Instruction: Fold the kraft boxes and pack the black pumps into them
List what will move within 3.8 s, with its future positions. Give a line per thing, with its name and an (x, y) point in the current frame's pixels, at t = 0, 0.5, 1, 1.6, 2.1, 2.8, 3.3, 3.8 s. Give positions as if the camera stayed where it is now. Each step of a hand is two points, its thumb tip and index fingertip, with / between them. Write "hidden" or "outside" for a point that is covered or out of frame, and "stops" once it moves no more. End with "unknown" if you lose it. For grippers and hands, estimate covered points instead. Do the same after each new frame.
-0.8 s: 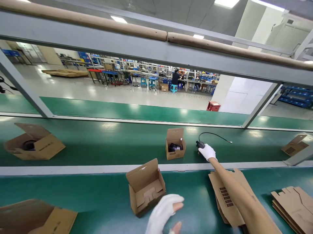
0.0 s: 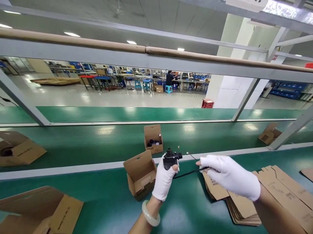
kraft cardboard box: (141, 175) (141, 175) (141, 175) (141, 175) (141, 175) (141, 168) (170, 146) (169, 139)
black pump with cable: (171, 161) (161, 164) (176, 173) (170, 173) (159, 183) (142, 180) (158, 157) (170, 141)
kraft cardboard box: (230, 192) (230, 192) (230, 192) (230, 192) (230, 192) (230, 192) (230, 192) (218, 162)
left hand: (177, 164)/(176, 163) (164, 165)/(168, 156) (176, 185)/(175, 165) (177, 181)/(168, 167) (147, 191)/(152, 170) (143, 191)/(146, 183) (169, 154)/(171, 154) (192, 166)/(188, 165)
right hand: (207, 167)/(196, 166) (190, 174)/(185, 177) (194, 185)/(191, 188) (200, 193)/(192, 195) (169, 181)/(157, 174) (146, 180)/(144, 179) (218, 154)/(223, 155) (214, 150)/(216, 153)

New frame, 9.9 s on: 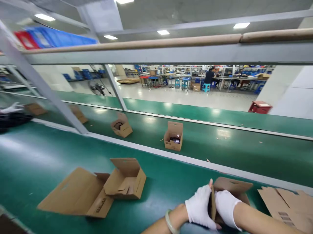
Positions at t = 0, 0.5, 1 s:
kraft cardboard box: (230, 198) (229, 197) (203, 178)
left hand: outside/(210, 179) (218, 229)/(211, 179) (203, 197)/(194, 170)
right hand: (208, 208)/(211, 206) (218, 214)/(215, 208) (290, 187)/(296, 192)

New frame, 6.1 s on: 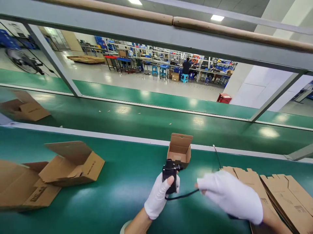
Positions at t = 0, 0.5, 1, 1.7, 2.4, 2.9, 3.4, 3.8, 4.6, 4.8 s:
kraft cardboard box: (179, 151) (179, 151) (179, 151) (179, 151) (179, 151) (181, 148) (177, 129) (172, 121) (153, 118) (153, 118)
black pump with cable: (170, 175) (153, 171) (146, 163) (150, 165) (169, 160) (175, 153) (153, 121) stops
kraft cardboard box: (247, 185) (247, 185) (247, 185) (247, 185) (247, 185) (247, 185) (247, 185) (247, 185) (196, 178) (184, 177)
left hand: (172, 176)/(177, 179) (158, 174)/(163, 173) (151, 169)/(157, 166) (163, 180)/(159, 170) (170, 171)/(176, 157) (175, 167)/(178, 157) (174, 138)/(174, 137) (178, 138)/(177, 132) (182, 148)/(176, 144) (173, 148)/(169, 146)
right hand: (205, 189)/(201, 193) (183, 176)/(177, 178) (177, 208)/(177, 207) (187, 195)/(181, 198) (181, 158)/(175, 155) (181, 154)/(176, 152) (240, 164)/(246, 167) (247, 169)/(252, 173) (207, 155)/(212, 164) (197, 157)/(198, 160)

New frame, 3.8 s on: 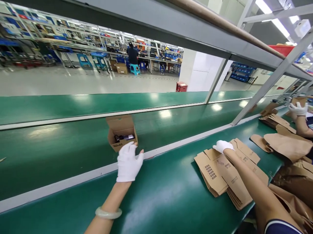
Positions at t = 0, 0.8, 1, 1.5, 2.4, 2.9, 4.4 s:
kraft cardboard box: (122, 134) (65, 154) stops
kraft cardboard box: (224, 174) (171, 209) (152, 223) outside (151, 232) outside (135, 205)
left hand: (141, 150)/(137, 144) (146, 166)/(139, 162) (132, 174)/(128, 172) (132, 180)/(132, 173) outside/(142, 212) outside/(149, 217) unknown
right hand: (213, 148)/(217, 148) (176, 168)/(185, 175) (166, 173)/(168, 176) (150, 224)/(151, 195) (170, 181)/(160, 173) (167, 200)/(155, 188) (158, 206)/(150, 209)

